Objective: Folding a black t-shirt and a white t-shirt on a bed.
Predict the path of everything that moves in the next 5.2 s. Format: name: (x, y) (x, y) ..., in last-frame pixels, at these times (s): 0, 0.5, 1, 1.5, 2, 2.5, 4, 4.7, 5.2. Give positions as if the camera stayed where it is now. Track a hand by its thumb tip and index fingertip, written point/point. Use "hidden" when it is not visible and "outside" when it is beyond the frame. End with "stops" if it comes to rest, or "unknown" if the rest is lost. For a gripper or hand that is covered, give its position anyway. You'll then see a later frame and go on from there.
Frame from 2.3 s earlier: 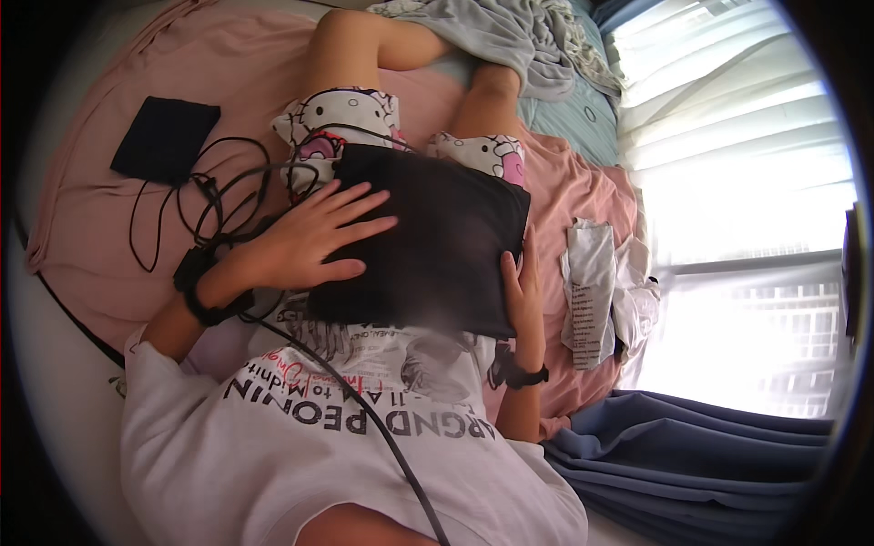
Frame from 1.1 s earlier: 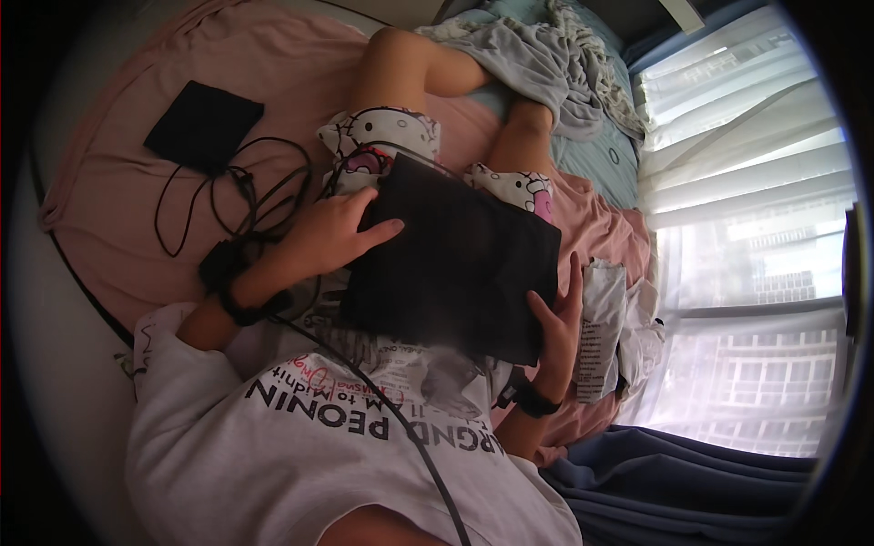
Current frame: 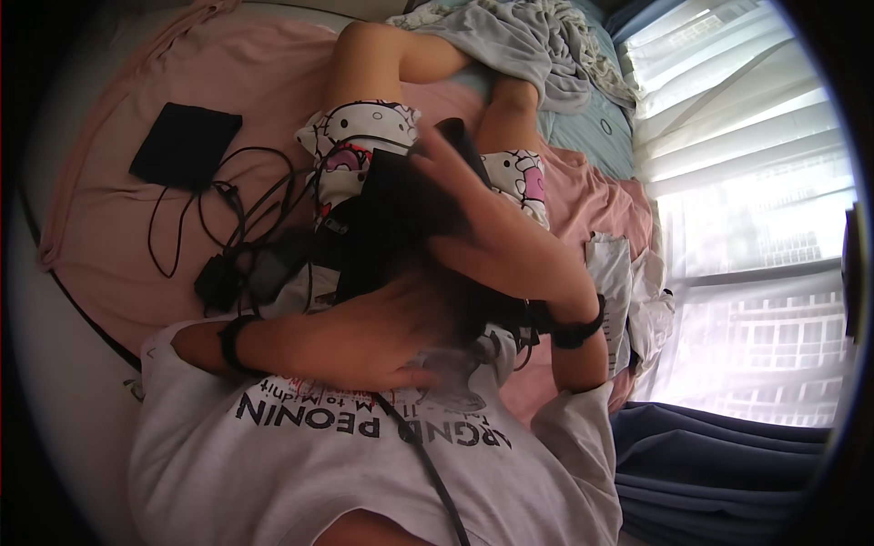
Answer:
black t-shirt: (410, 225) (415, 252) (414, 245) (410, 237) (409, 241) (413, 237) (410, 243) (414, 242) (399, 241)
left hand: (437, 385)/(458, 320) (379, 314)/(430, 290) (367, 311)/(394, 303) (338, 305)/(349, 278) (390, 249)/(364, 206) (387, 261)/(352, 252) (398, 257)/(391, 284) (388, 284)/(382, 303) (357, 313)/(349, 328)
right hand: (445, 243)/(437, 117) (422, 216)/(382, 167) (416, 165)/(405, 137) (417, 146)/(407, 134) (473, 170)/(474, 143) (476, 126)/(482, 115) (435, 370)/(420, 359) (412, 368)/(409, 336) (424, 278)/(395, 245)

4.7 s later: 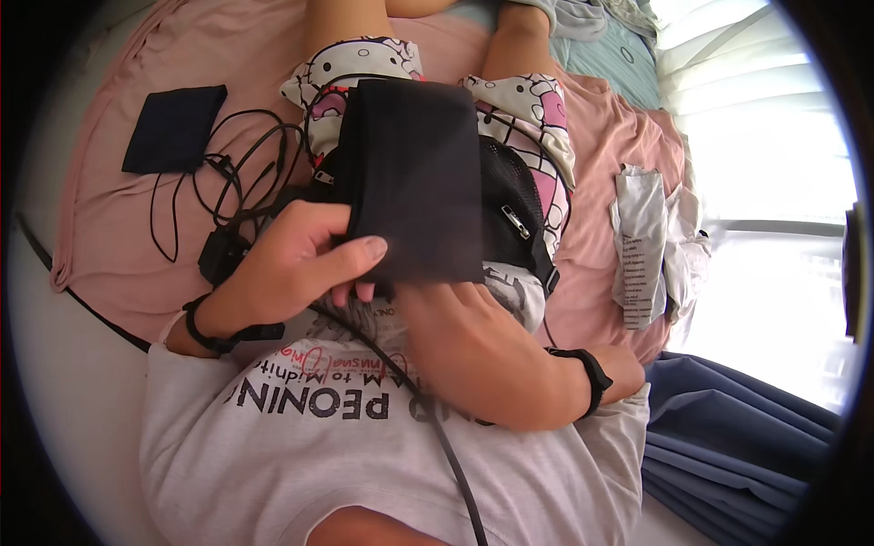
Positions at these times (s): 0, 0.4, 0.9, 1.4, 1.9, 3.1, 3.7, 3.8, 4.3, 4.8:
black t-shirt: (414, 184) (399, 185) (397, 196) (385, 196) (372, 144) (265, 95) (331, 195) (351, 222) (439, 283) (437, 270)
left hand: (382, 237)/(382, 259) (357, 271)/(352, 288) (351, 286)/(348, 309) (330, 273)/(331, 301) (309, 188)/(276, 157) (247, 71)/(244, 30) (323, 132)/(346, 64) (347, 166)/(376, 83) (350, 254)/(330, 221) (360, 213)/(343, 195)
right hand: (425, 329)/(419, 292) (427, 226)/(392, 190) (348, 87)/(358, 81) (342, 96)/(355, 80) (348, 49)/(358, 30) outside (411, 87)/(404, 24) (453, 118)/(453, 52) (567, 296)/(592, 282) (552, 237)/(570, 229)

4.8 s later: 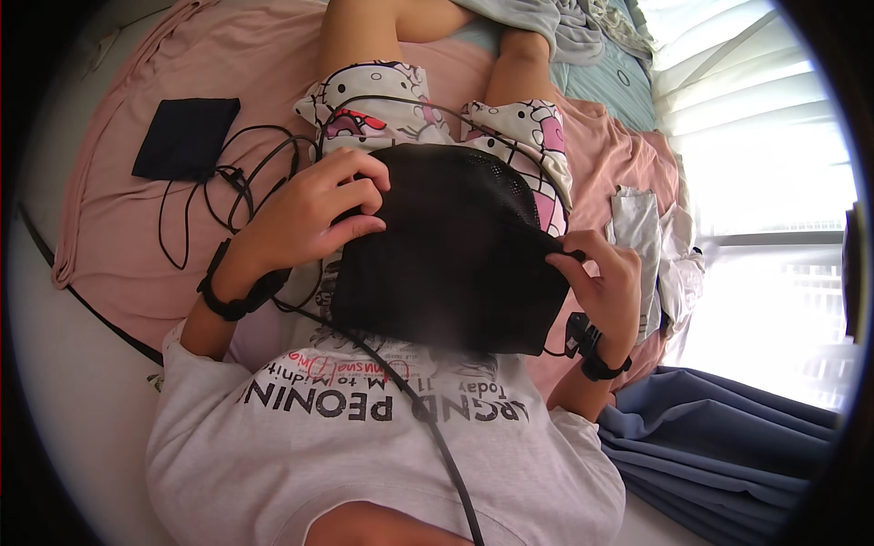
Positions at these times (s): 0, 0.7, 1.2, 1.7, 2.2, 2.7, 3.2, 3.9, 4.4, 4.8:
black t-shirt: (444, 284) (447, 279) (450, 277) (451, 280) (451, 278) (447, 280) (457, 281) (469, 208) (462, 239) (467, 230)
left hand: (372, 229)/(357, 212) (385, 236)/(361, 205) (382, 219)/(370, 198) (373, 227)/(357, 205) (392, 208)/(397, 184) (388, 219)/(390, 195) (382, 214)/(384, 196) (350, 210)/(371, 179) (358, 242)/(380, 211) (378, 243)/(357, 206)
right hand: (551, 253)/(567, 245) (547, 254)/(563, 240) (487, 248)/(464, 203) (541, 276)/(567, 257) (537, 254)/(555, 251) (530, 256)/(540, 231) (550, 261)/(565, 244) (580, 247)/(580, 196) (567, 280)/(553, 273) (592, 244)/(577, 220)

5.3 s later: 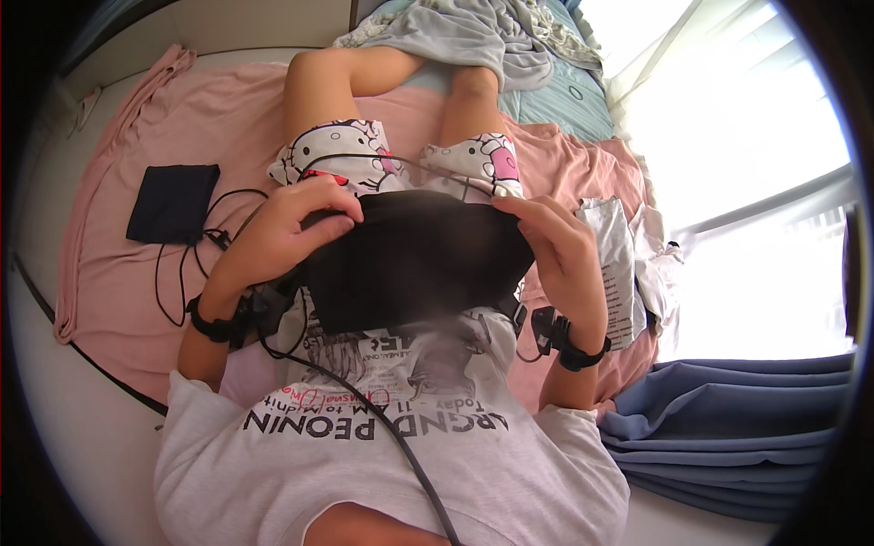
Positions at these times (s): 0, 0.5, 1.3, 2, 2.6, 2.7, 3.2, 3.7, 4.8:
black t-shirt: (417, 266) (416, 270) (335, 99) (167, 162) (172, 198) (174, 195) (179, 195) (170, 200) (162, 204)
left hand: (347, 224)/(353, 212) (452, 238)/(445, 181) (340, 51)/(344, 50) (132, 165)/(148, 157) (167, 202)/(170, 202) (168, 198)/(171, 198) (194, 165)/(178, 165) (204, 170)/(203, 158) (201, 173)/(203, 160)
right hand: (529, 226)/(505, 198) (506, 203)/(480, 179) (407, 32)/(430, 35) (199, 136)/(216, 123) (255, 185)/(256, 179) (256, 185)/(257, 179) (259, 183)/(259, 175) (247, 178)/(251, 174) (216, 167)/(214, 165)

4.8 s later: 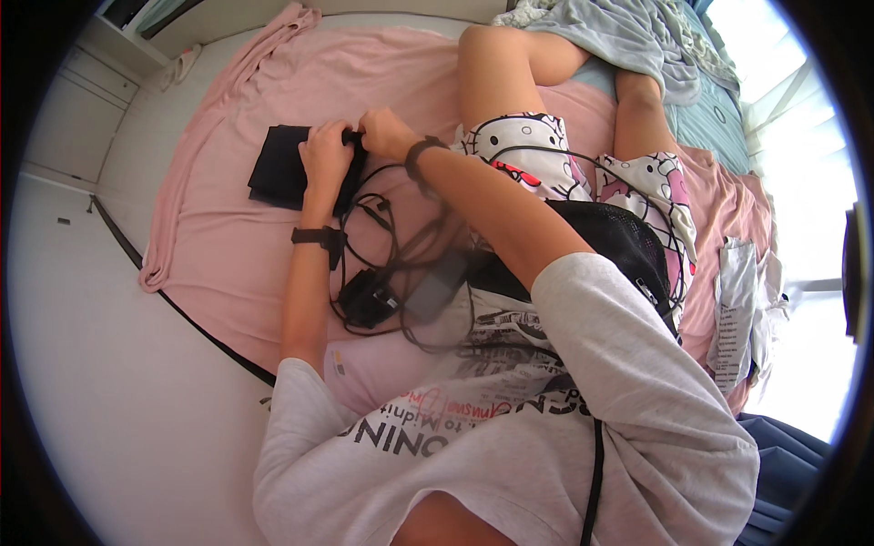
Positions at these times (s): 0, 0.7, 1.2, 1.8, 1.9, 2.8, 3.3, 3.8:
black t-shirt: (300, 167) (302, 165) (299, 167) (308, 169) (310, 167) (352, 174) stops
left hand: (346, 137)/(348, 123) (345, 166)/(346, 136) (345, 190)/(353, 151) (299, 161)/(295, 149) (321, 163)/(312, 143) (506, 166)/(513, 127) (476, 143)/(477, 114) (453, 138)/(450, 125)
right hand: (363, 133)/(360, 130) (363, 137)/(359, 132) (366, 144)/(365, 140) (573, 99)/(549, 93) (659, 116)/(637, 100) (668, 247)/(676, 203) (650, 204)/(652, 171) (673, 212)/(668, 204)

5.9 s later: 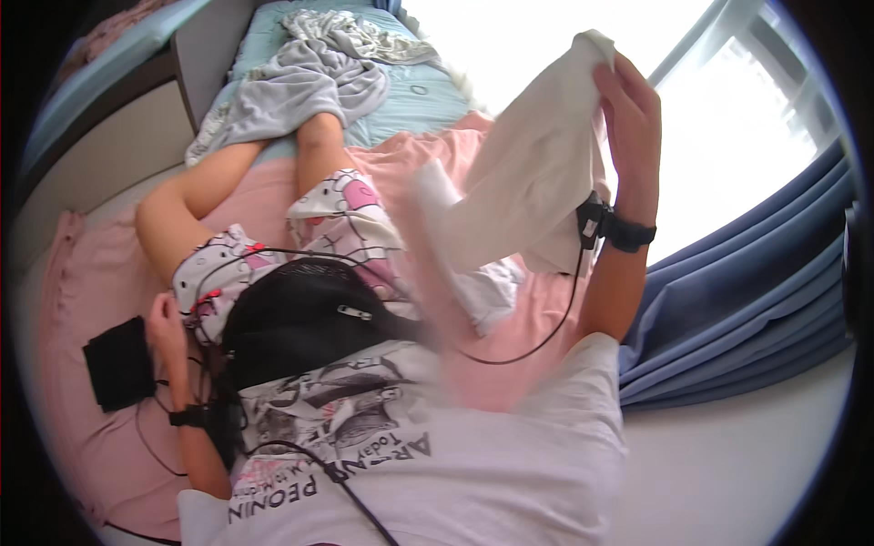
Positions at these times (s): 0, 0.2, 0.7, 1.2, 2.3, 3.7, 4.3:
white t-shirt with blue graphic: (530, 164) (396, 123) (260, 196) (145, 169) (241, 138) (266, 260) (270, 274)
left hand: (168, 298)/(170, 299) (215, 289)/(206, 246) (232, 151)/(229, 160) unknown
right hand: (605, 60)/(595, 45) outside (333, 212)/(310, 187) (310, 105)/(306, 94) outside (423, 225)/(418, 226) (419, 257)/(419, 249)

